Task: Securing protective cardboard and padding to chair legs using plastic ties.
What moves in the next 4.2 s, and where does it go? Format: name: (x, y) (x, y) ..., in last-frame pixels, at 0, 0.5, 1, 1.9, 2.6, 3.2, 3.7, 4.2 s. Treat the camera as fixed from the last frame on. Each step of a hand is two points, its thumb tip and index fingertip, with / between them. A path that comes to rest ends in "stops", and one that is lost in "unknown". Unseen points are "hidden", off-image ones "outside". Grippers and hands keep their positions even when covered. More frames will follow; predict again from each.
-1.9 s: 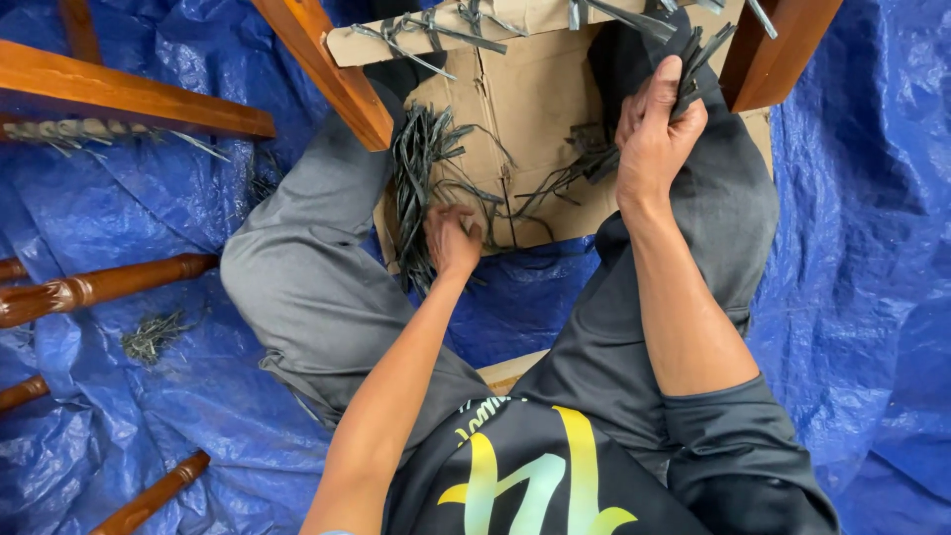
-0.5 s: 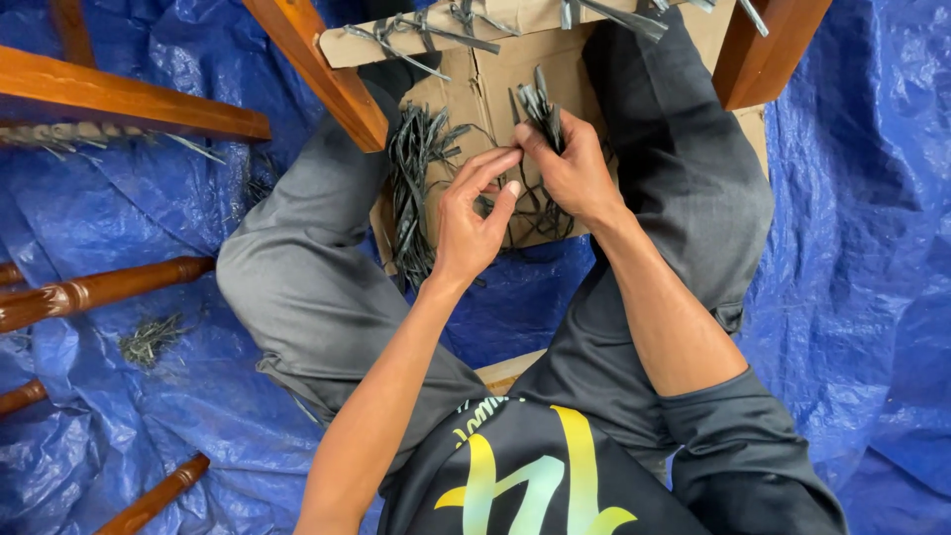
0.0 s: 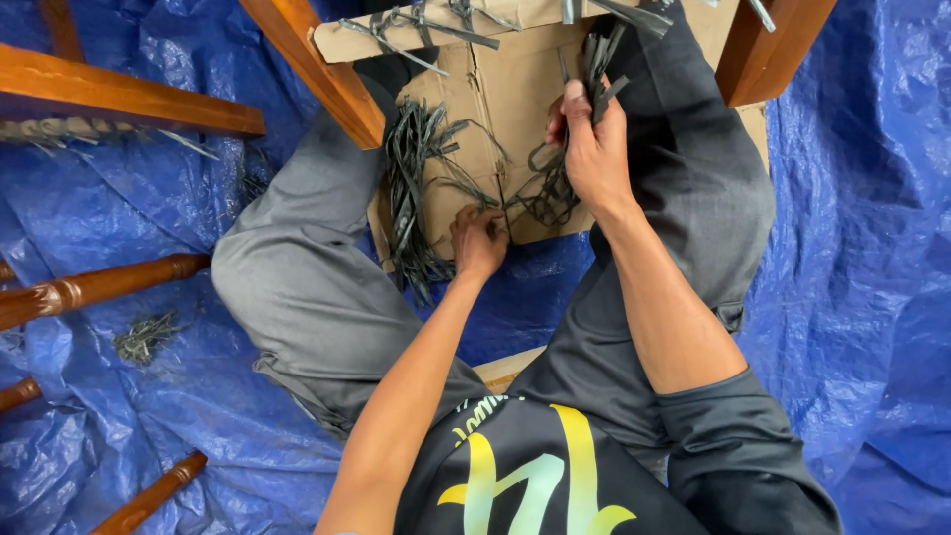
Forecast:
bundle of dark plastic ties: (580, 131) (628, 93) (564, 145) (545, 160) (621, 104) (628, 105) (572, 135) (600, 136)
left hand: (504, 233)/(500, 213) (471, 162)/(472, 139) (462, 158)/(454, 153) (488, 223)/(481, 220) (466, 248)/(462, 241) (482, 224)/(480, 193) (545, 173)/(547, 135) (509, 183)/(507, 163)
right hand: (576, 86)/(566, 103) (618, 64)/(607, 89) (549, 97)/(541, 132) (548, 98)/(533, 122) (627, 75)/(608, 93) (623, 73)/(606, 100) (563, 91)/(542, 113) (633, 58)/(617, 108)

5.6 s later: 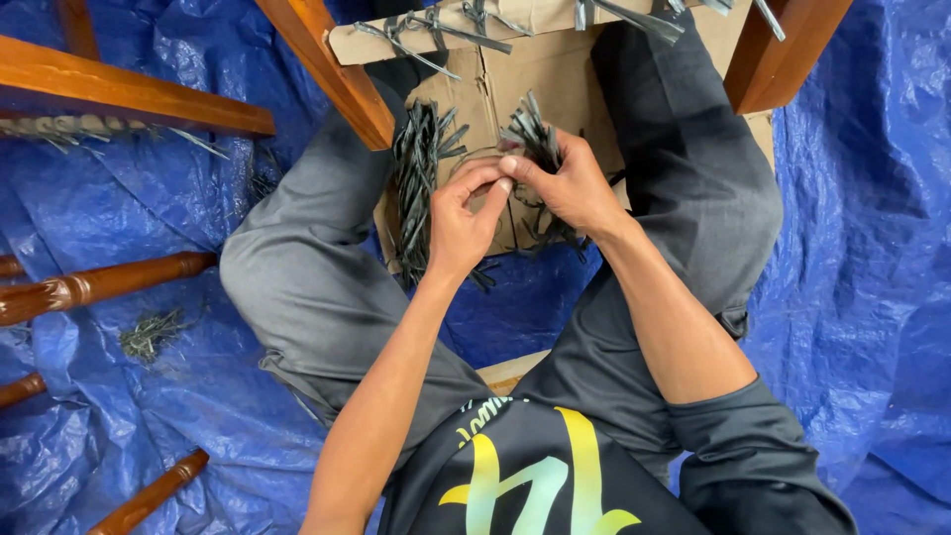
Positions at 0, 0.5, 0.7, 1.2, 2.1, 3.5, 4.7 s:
bundle of dark plastic ties: (541, 160) (564, 157) (600, 153) (644, 137) (621, 161) (431, 173) (404, 219)
left hand: (506, 180)/(511, 169) (551, 184)/(527, 143) (603, 246)/(588, 229) (499, 258)/(487, 231) (528, 323)/(529, 308) (455, 219)/(420, 217) (211, 217)/(181, 219)
right hand: (505, 161)/(503, 152) (544, 134)/(548, 160) (594, 99)/(593, 135) (728, 54)/(692, 88) (659, 66)/(647, 110) (509, 219)/(511, 206) (520, 219)/(521, 217)

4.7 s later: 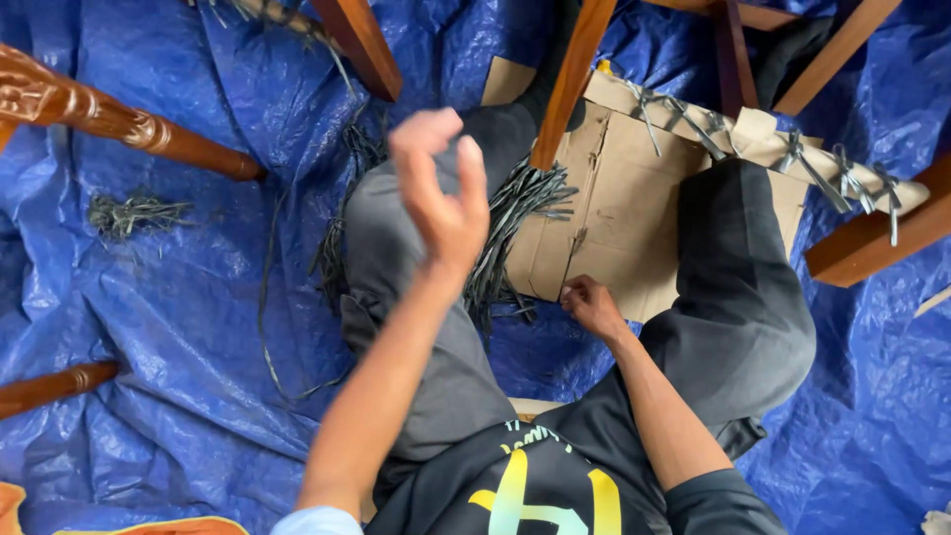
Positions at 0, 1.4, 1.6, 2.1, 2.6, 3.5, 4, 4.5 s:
long pale cardboard strip: hidden outside (30, 6) outside (228, 442) outside outside outside
left hand: (470, 141)/(453, 125) outside outside outside outside outside outside outside
right hand: (566, 289)/(563, 287) (827, 405)/(896, 410) (813, 382)/(843, 399) (809, 386)/(824, 408) (791, 532)/outside outside outside outside

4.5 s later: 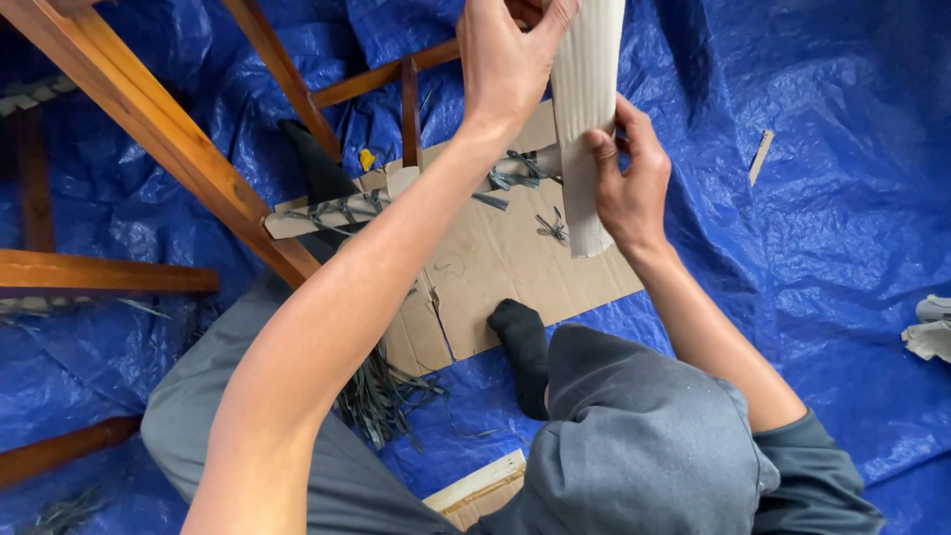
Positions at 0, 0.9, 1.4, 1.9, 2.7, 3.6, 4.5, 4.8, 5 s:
long pale cardboard strip: (585, 104) (586, 106) (589, 104) (606, 122) (606, 134) (605, 39) (599, 34) (631, 60) (638, 114)
left hand: outside/(544, 2) (586, 4)/(548, 27) (550, 67)/(522, 53) (293, 422)/(272, 414) outside (407, 387)/(412, 378) (404, 351)/(407, 345) (388, 366)/(391, 360) (363, 318)/(365, 316)
right hand: (587, 128)/(611, 91) (590, 138)/(607, 120) (570, 162)/(604, 118) (595, 154)/(621, 108) (606, 142)/(616, 144) (590, 158)/(605, 158) (577, 188)/(597, 185) (624, 165)/(636, 167) (635, 164)/(652, 174)

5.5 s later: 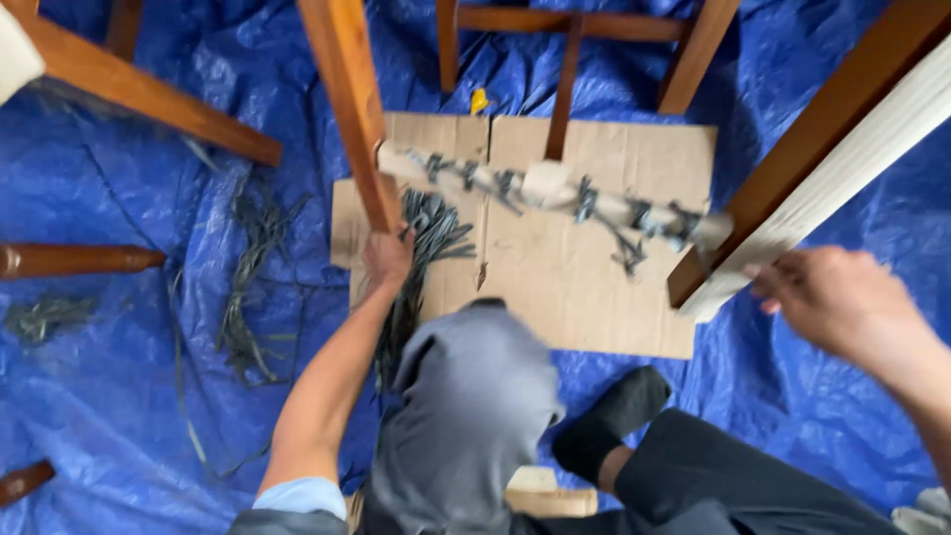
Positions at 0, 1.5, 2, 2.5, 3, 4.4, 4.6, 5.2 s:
long pale cardboard strip: (825, 186) (836, 173) (825, 179) (841, 185) (841, 185) (861, 194) (840, 197) (855, 203)
single dark plastic tie: hidden (821, 284) (845, 229) (824, 209) (754, 213) (776, 241) (759, 238) (774, 244)
left hand: (416, 230)/(405, 228) (837, 224)/(801, 214) (830, 215)/(781, 209) (769, 200)/(732, 184) (733, 185)/(742, 169) (727, 220)/(700, 208) (726, 236)/(697, 226) (709, 256)/(691, 246)
right hand: (762, 271)/(775, 282) (787, 250)/(789, 265) (838, 218)/(811, 242) (845, 184)/(823, 203) (773, 171)/(763, 167) (815, 282)/(842, 266) (789, 282)/(806, 281) (808, 287)/(818, 275)

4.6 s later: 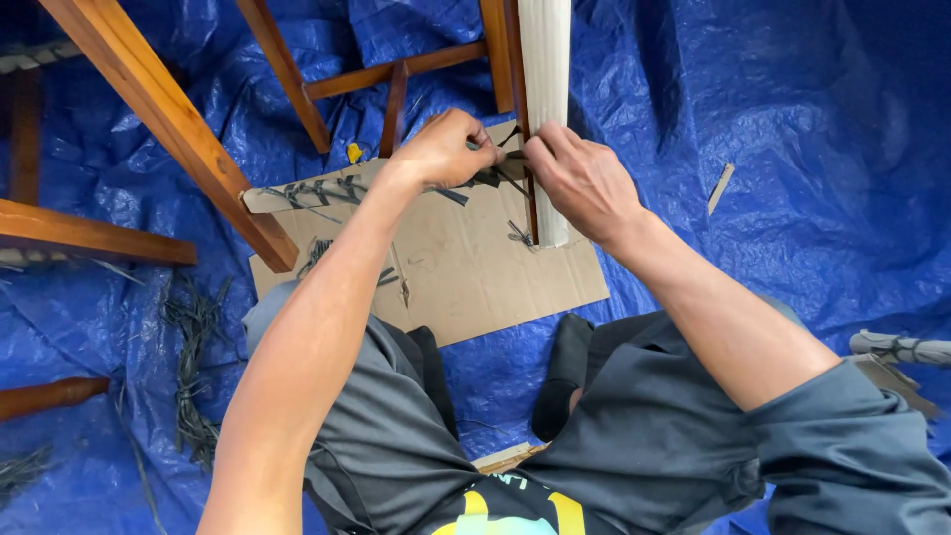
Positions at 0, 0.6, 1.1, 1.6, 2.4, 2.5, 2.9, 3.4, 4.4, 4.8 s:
single dark plastic tie: (513, 144) (516, 142) (529, 150) (527, 165) (524, 160) (527, 172) (537, 170) (536, 148) (520, 149) (516, 156)
left hand: (499, 154)/(485, 157) (485, 169)/(476, 169) (499, 200)/(492, 195) (529, 203)/(521, 197) (511, 153)/(506, 157) (511, 147)/(503, 160) (519, 149)/(517, 164) (488, 123)/(476, 129) (512, 160)/(504, 162) (514, 153)/(500, 140)
right hand: (539, 165)/(542, 157) (549, 163)/(546, 150) (555, 166)/(558, 160) (532, 174)/(525, 164) (537, 180)/(531, 169) (538, 177)/(531, 166) (542, 178)/(530, 169) (560, 178)/(561, 171) (524, 144)/(533, 143) (529, 156)/(530, 151)

